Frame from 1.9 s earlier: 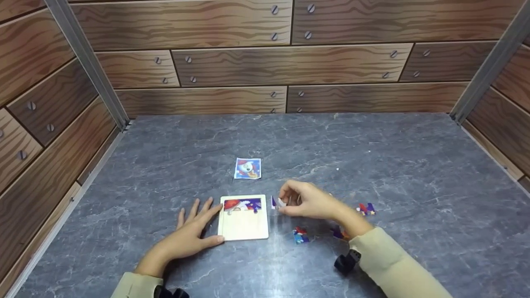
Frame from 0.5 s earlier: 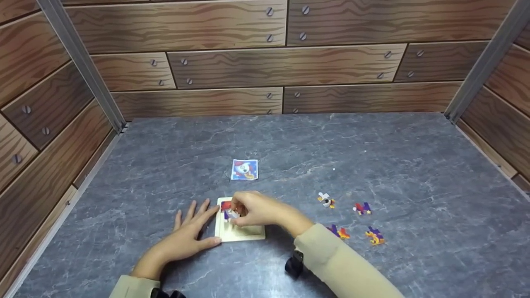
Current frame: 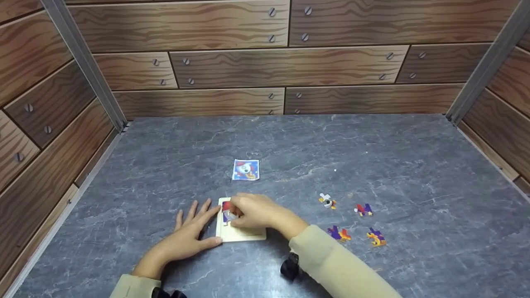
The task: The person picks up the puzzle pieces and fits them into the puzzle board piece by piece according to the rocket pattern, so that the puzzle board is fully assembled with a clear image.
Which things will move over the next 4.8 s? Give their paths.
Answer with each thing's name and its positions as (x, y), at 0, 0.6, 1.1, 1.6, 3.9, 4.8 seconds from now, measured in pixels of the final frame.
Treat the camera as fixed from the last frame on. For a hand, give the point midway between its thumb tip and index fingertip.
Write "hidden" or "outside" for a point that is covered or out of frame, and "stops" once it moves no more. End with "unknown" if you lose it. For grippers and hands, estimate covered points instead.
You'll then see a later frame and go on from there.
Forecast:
right hand: (241, 221) (239, 221) (250, 210) (275, 203) (335, 204) (334, 201)

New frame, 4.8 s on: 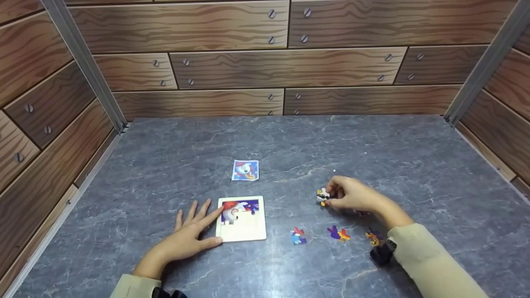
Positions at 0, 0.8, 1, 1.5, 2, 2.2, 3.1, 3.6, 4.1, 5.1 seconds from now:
white puzzle piece with black spot and yellow tabs: (323, 197) (307, 191) (300, 190) (278, 194) (253, 208) (247, 212) (240, 217) stops
right hand: (333, 201) (317, 197) (311, 196) (289, 201) (267, 211) (260, 216) (253, 221) (249, 220) (249, 221) (256, 214)

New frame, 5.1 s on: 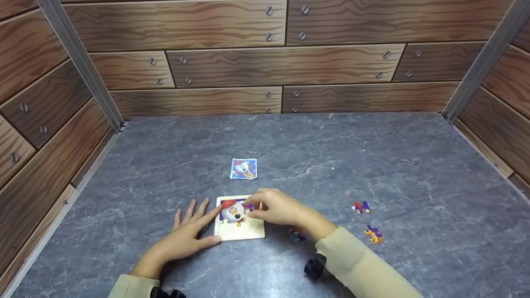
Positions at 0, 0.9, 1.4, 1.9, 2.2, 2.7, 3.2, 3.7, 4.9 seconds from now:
right hand: (254, 213) (283, 203) (310, 197) (345, 195) (360, 198) (365, 208) (366, 210) (369, 210) (368, 205)

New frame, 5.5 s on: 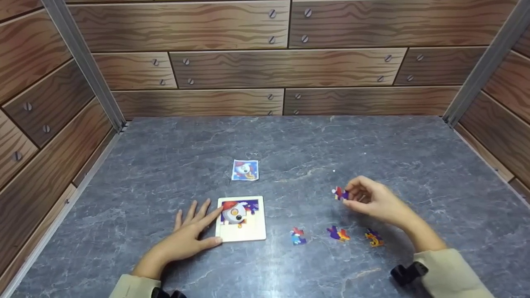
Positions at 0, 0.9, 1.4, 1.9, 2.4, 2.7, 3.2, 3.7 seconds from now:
red and purple puzzle piece with white tab: (341, 194) (292, 204) (266, 210) (253, 213) stops
right hand: (350, 201) (304, 211) (278, 215) (266, 219) (264, 221) stops

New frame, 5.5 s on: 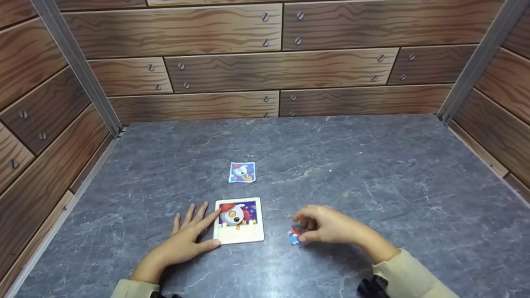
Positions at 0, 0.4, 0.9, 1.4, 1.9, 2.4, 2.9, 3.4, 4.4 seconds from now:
blue and red puzzle piece: (296, 237) (296, 237) (296, 238) (295, 238) (295, 237) (285, 234) (265, 228) (246, 231) (226, 234)
right hand: (303, 233) (306, 241) (307, 242) (307, 240) (308, 240) (297, 237) (279, 232) (259, 233) (241, 235)

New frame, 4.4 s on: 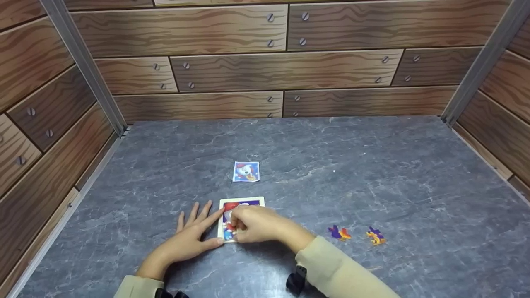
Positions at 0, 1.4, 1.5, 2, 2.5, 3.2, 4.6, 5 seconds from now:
right hand: (245, 234) (245, 233) (248, 232) (264, 228) (294, 221) (329, 224) (346, 237) (347, 238)

